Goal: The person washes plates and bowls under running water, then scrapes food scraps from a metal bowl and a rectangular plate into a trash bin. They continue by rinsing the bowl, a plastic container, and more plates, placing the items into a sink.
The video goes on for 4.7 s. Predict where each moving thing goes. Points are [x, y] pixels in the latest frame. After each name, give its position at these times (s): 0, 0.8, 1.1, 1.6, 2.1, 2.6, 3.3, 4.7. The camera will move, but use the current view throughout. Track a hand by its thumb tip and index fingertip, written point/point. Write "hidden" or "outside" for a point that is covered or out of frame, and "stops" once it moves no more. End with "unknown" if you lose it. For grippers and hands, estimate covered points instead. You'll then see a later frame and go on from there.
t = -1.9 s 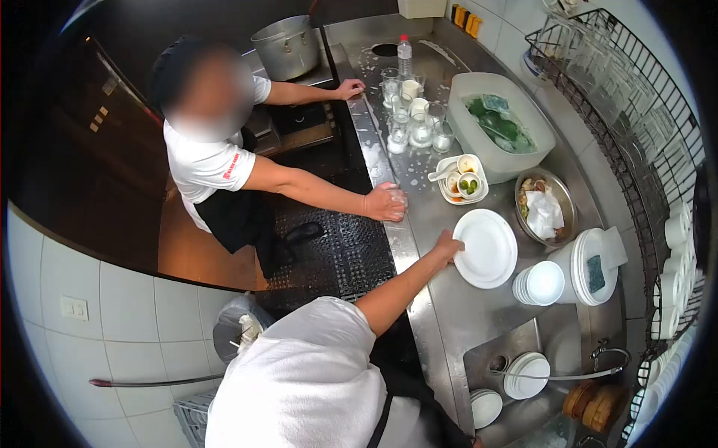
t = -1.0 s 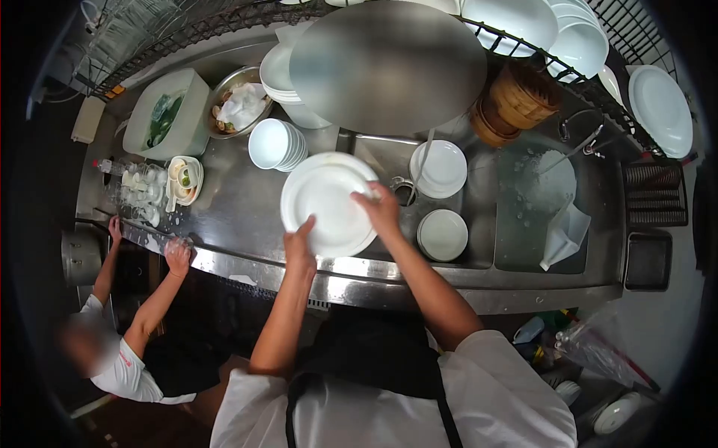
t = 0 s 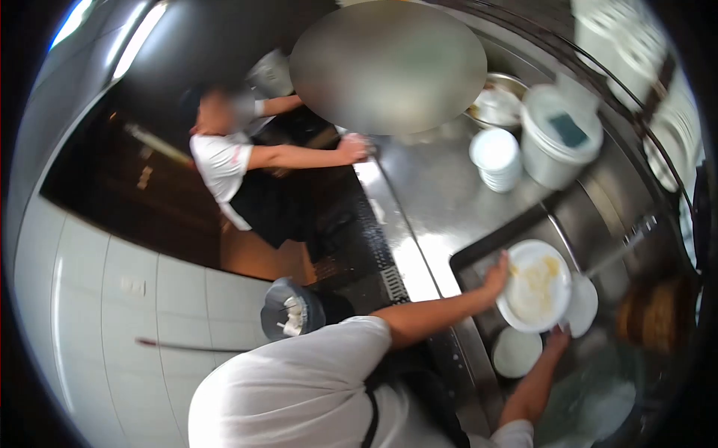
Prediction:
white round plate with light food smears: [534, 286] [566, 314] [550, 321] [574, 303] [584, 305] [584, 309] [578, 302] [563, 285]
white round plate with orange sauce stains: hidden [556, 269] [555, 281] [515, 266] [531, 274] [556, 290] [560, 299] hidden
left hand: [505, 251]/[504, 269] [539, 265]/[543, 273] [545, 279]/[542, 284] [504, 263]/[499, 264] [525, 263]/[522, 264] [550, 280]/[543, 286] [568, 286]/[569, 292] [409, 132]/[415, 132]
right hand: [568, 324]/[562, 317] [577, 337]/[585, 343] [560, 344]/[567, 348] [568, 315]/[563, 307] [573, 306]/[577, 308] [576, 317]/[578, 314] [573, 315]/[576, 313] [562, 272]/[563, 269]

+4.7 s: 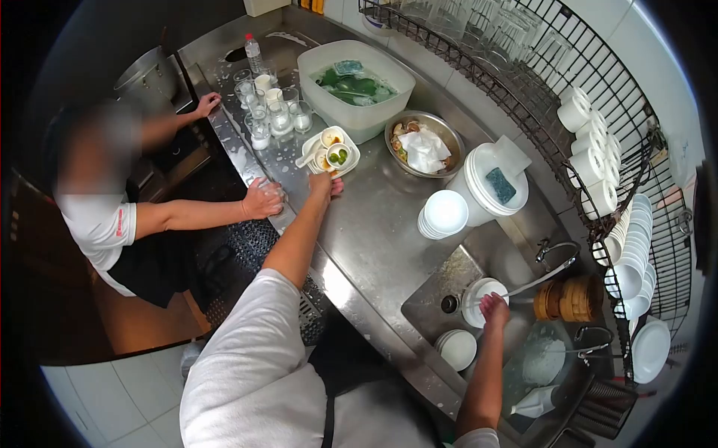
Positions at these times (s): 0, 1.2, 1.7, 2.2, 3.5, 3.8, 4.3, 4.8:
stack of small white sauce dishes: [335, 150] [369, 214] [375, 219] [374, 217] [366, 216] [371, 217] [369, 223] [362, 223]
white soup spoons: [311, 155] hidden [346, 237] stops
white square dish with orange sauce: [331, 152] [368, 225] stops
left hand: [328, 172]/[333, 171] [365, 210]/[363, 207] [373, 214]/[367, 212] [369, 213]/[364, 211] [358, 191]/[354, 188] [361, 204]/[363, 187] [357, 209]/[369, 193] [354, 210]/[361, 193]
right hand: [494, 295]/[492, 291] [369, 230]/[375, 217] [371, 238]/[371, 227] [371, 234]/[375, 222] [401, 188]/[410, 185] [393, 220]/[396, 213] [373, 234]/[383, 235] [361, 241]/[376, 231]

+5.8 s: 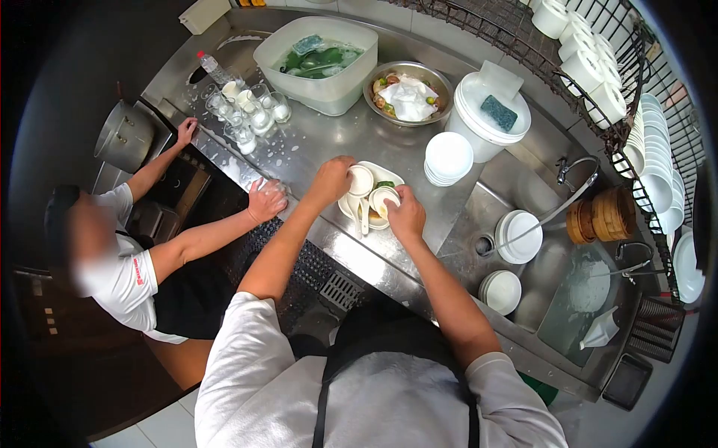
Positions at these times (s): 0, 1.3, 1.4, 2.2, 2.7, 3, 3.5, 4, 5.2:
stack of small white sauce dishes: [372, 192] [537, 225] [535, 225] [542, 227] [548, 226] [546, 230] [548, 227] [549, 227] [514, 107]
left hand: [348, 173]/[353, 165] [546, 203]/[546, 215] [543, 203]/[543, 214] [541, 211]/[542, 215] [542, 210]/[548, 216] [539, 212]/[542, 218] [543, 205]/[546, 215] [544, 208]/[545, 215] [381, 213]/[367, 208]
right hand: [389, 201]/[399, 191] [548, 213]/[541, 211] [548, 212]/[539, 209] [554, 218]/[549, 212] [564, 221]/[560, 215] [563, 226]/[562, 222] [563, 223]/[559, 217] [563, 225]/[559, 217] [507, 115]/[517, 95]

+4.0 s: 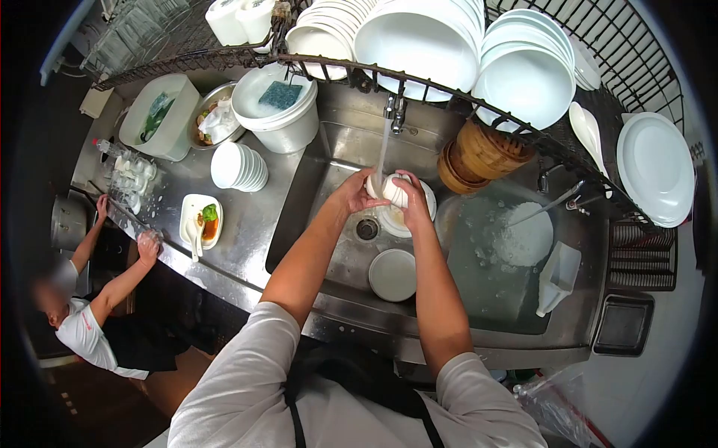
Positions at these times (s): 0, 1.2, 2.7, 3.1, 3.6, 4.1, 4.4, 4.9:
stack of small white sauce dishes: [388, 189] [253, 88] hidden hidden hidden hidden hidden hidden
white soup spoons: [194, 235] [187, 234] [192, 225] [294, 217] [374, 190] [382, 193] [375, 186] [378, 177]
left hand: [374, 169]/[386, 176] [194, 235]/[184, 234] [187, 241]/[176, 227] [287, 213]/[296, 226] [370, 188]/[373, 205] [377, 188]/[383, 203] [369, 179]/[382, 184] [371, 179]/[366, 179]
right hand: [397, 181]/[398, 172] [247, 101]/[255, 74] [184, 212]/[190, 206] [286, 190]/[293, 185] [378, 176]/[377, 181] [371, 182]/[369, 182] [363, 175]/[365, 166] [376, 176]/[367, 184]

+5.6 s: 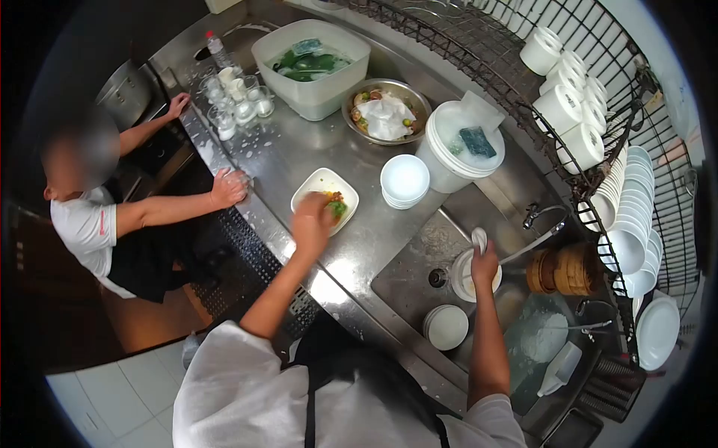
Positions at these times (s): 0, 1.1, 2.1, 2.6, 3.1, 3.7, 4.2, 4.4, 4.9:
white square dish with orange sauce: [325, 200] [340, 128] [362, 98] [378, 101] [440, 136] [477, 276] [476, 269] [486, 278] [476, 281]
white square dish with food specks: hidden hidden hidden [341, 128] [382, 86] [339, 86] [447, 238] [475, 260] [483, 276]
left hand: [331, 209]/[328, 201] [320, 134]/[323, 124] [347, 106]/[342, 93] [318, 122]/[318, 115] [358, 81]/[367, 68] [323, 90]/[323, 81] [429, 223]/[428, 218] [468, 244]/[461, 239] [480, 263]/[475, 257]
right hand: [478, 245]/[488, 239] [477, 269]/[476, 266] [417, 157]/[425, 151] [406, 98]/[416, 97] [444, 154]/[445, 147] [477, 289]/[478, 284] [481, 285]/[485, 276] [493, 289]/[494, 283] [488, 286]/[486, 281]

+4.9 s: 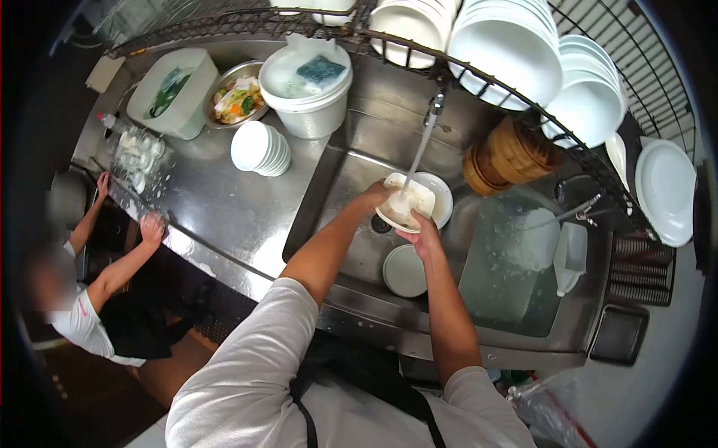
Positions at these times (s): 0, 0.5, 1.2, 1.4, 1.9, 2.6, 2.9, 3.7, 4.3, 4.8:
white square dish with food specks: [406, 200] [407, 196] [410, 194] [390, 193] [371, 196] [362, 169] stops
metal bowl of food scraps: [239, 95] [239, 95] [239, 95] [239, 95] [239, 95] [239, 95] [239, 95] [239, 95] [224, 90] [172, 98]
left hand: [398, 188]/[394, 184] [392, 194]/[388, 190] [399, 206]/[399, 204] [379, 194]/[375, 189] [269, 228]/[272, 220] [203, 271]/[205, 266] [228, 340]/[227, 338] [209, 153]/[209, 153] [210, 115]/[210, 106] [163, 134]/[172, 127]
right hand: [415, 209]/[414, 204] [416, 204]/[428, 191] [418, 204]/[429, 199] [404, 199]/[417, 190] [370, 204]/[364, 204] [418, 181]/[411, 177] [416, 130]/[430, 117] [401, 296]/[403, 294] [392, 303]/[395, 304] [391, 304]/[394, 308]

